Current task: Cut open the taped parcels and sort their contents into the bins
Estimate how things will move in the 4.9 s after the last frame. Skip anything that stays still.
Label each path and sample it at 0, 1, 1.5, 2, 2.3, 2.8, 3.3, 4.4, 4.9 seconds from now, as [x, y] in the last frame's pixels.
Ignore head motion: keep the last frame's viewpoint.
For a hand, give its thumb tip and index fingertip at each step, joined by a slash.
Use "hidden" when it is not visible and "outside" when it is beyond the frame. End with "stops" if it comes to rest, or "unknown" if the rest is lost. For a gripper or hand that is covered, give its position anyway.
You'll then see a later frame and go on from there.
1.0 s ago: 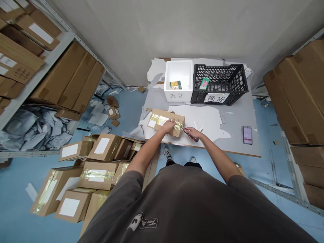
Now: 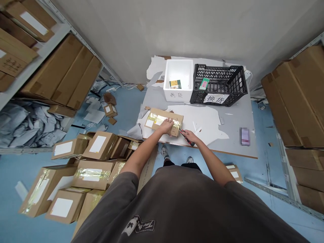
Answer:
long taped cardboard box: [164, 122] [165, 122] [165, 123] [166, 120] [171, 121] stops
red and black utility knife: [188, 138] [187, 127] [190, 125] [187, 111] [185, 103] [187, 118] [195, 108] [199, 138] [198, 130]
left hand: [170, 137]/[174, 124] [175, 124]/[173, 116] [176, 127]/[174, 117] [161, 120]/[160, 112] [168, 126]/[161, 121] [165, 128]/[173, 128] [181, 133]/[182, 121] [180, 136]/[181, 121] [182, 125]/[184, 114]
right hand: [181, 133]/[184, 135] [186, 129]/[186, 127] [189, 128]/[190, 126] unknown

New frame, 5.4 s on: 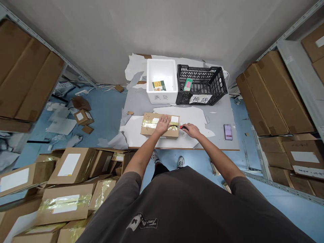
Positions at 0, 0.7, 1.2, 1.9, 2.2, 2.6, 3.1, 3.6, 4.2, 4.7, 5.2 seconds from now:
long taped cardboard box: [160, 125] [160, 126] [159, 126] [157, 122] [160, 124] [160, 123] [160, 127] [154, 123] [144, 128] [148, 127] [148, 127]
red and black utility knife: [184, 128] [195, 132] [198, 130] stops
pink and white book: hidden hidden hidden [145, 127] [145, 127] [145, 127] [145, 127] [145, 127] [145, 127] [133, 134] [128, 134]
left hand: [171, 126]/[170, 118] [171, 128]/[170, 119] [172, 126]/[169, 118] [148, 114]/[150, 112] [146, 126]/[149, 120] [156, 127]/[156, 127] [154, 146]/[154, 139] [147, 142]/[149, 142] [138, 148]/[142, 145] stops
right hand: [184, 129]/[183, 128] [194, 126]/[194, 129] [199, 125]/[200, 126] [173, 116]/[182, 111] [169, 109]/[175, 104] [161, 124]/[165, 110] [173, 125]/[179, 116] [158, 120]/[156, 109] [139, 119]/[138, 108] [144, 134]/[145, 126] [140, 128]/[143, 123]

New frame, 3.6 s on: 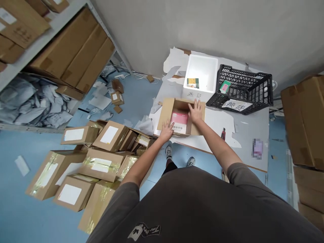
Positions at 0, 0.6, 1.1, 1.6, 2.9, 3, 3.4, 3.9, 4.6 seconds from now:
long taped cardboard box: [181, 117] [169, 119] [172, 119] [172, 118] [165, 119] stops
pink and white book: [179, 122] [179, 122] [164, 122] [161, 121] [222, 121] [223, 125] [210, 130] [210, 130] [207, 130]
clear plastic wrap: hidden hidden hidden hidden [202, 123] [203, 128] [198, 134] [196, 131] [181, 126]
left hand: [172, 133]/[173, 134] [163, 136]/[166, 135] [164, 136]/[167, 136] [163, 135]/[165, 135] [203, 121]/[199, 116] [206, 125]/[202, 120] [200, 133]/[195, 126] [199, 129]/[199, 129] [194, 140]/[193, 131]
right hand: [186, 115]/[188, 104] [170, 110]/[171, 99] [168, 125]/[170, 118] [166, 118]/[170, 115] [214, 125]/[213, 119] [215, 127]/[214, 124] [207, 133]/[208, 133] stops

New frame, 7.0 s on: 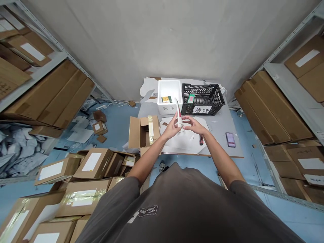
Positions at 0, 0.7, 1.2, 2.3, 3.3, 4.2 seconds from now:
pink and white book: [179, 116] [180, 115] [175, 97] [171, 97] stops
clear plastic wrap: [178, 142] [178, 142] [178, 142] [178, 142] [183, 138] [151, 132]
left hand: [183, 129]/[177, 110] [169, 126]/[166, 110] [162, 101]/[161, 89] [167, 101]/[165, 97] [176, 140]/[177, 138] [147, 152]/[148, 146]
right hand: [183, 129]/[181, 119] [189, 123]/[190, 115] [180, 98]/[181, 92] [184, 103]/[185, 100] [188, 138]/[187, 138] [147, 140]/[148, 140]

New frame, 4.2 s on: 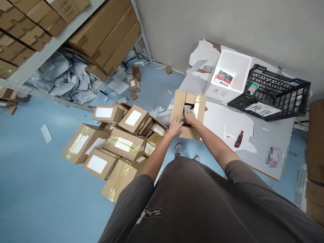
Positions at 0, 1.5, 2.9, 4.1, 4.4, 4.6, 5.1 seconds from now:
long taped cardboard box: [188, 115] [289, 175] [228, 193] stops
clear plastic wrap: [188, 110] [308, 195] hidden hidden hidden hidden hidden
left hand: [182, 129]/[185, 124] [287, 204]/[295, 202] [255, 160]/[263, 147] [138, 133]/[126, 124] [143, 125]/[130, 118] [144, 125]/[131, 118] [141, 128]/[127, 110]
right hand: [184, 117]/[184, 117] [283, 208]/[310, 208] [282, 173]/[307, 162] [144, 122]/[130, 109] [148, 122]/[131, 113] [147, 123]/[130, 115] [147, 121]/[127, 106]

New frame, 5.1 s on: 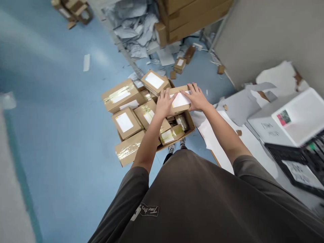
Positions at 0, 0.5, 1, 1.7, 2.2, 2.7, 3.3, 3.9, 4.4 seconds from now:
small cardboard box with white label: [180, 100] [236, 148] [236, 157] [236, 148] [237, 146] [243, 151] [249, 154] [251, 151] [250, 151]
left hand: [178, 118]/[176, 94] [219, 153]/[239, 142] [225, 159]/[239, 151] [231, 157]/[231, 142] [233, 158]/[236, 141] [230, 159]/[238, 149] [242, 152]/[244, 141] [237, 151]/[247, 145] [247, 151]/[248, 141]
right hand: [185, 114]/[179, 90] [231, 161]/[246, 142] [231, 166]/[241, 154] [222, 160]/[233, 154] [229, 158]/[239, 156] [231, 159]/[244, 153] [243, 163]/[256, 156] [247, 159]/[254, 151] [252, 159]/[258, 152]

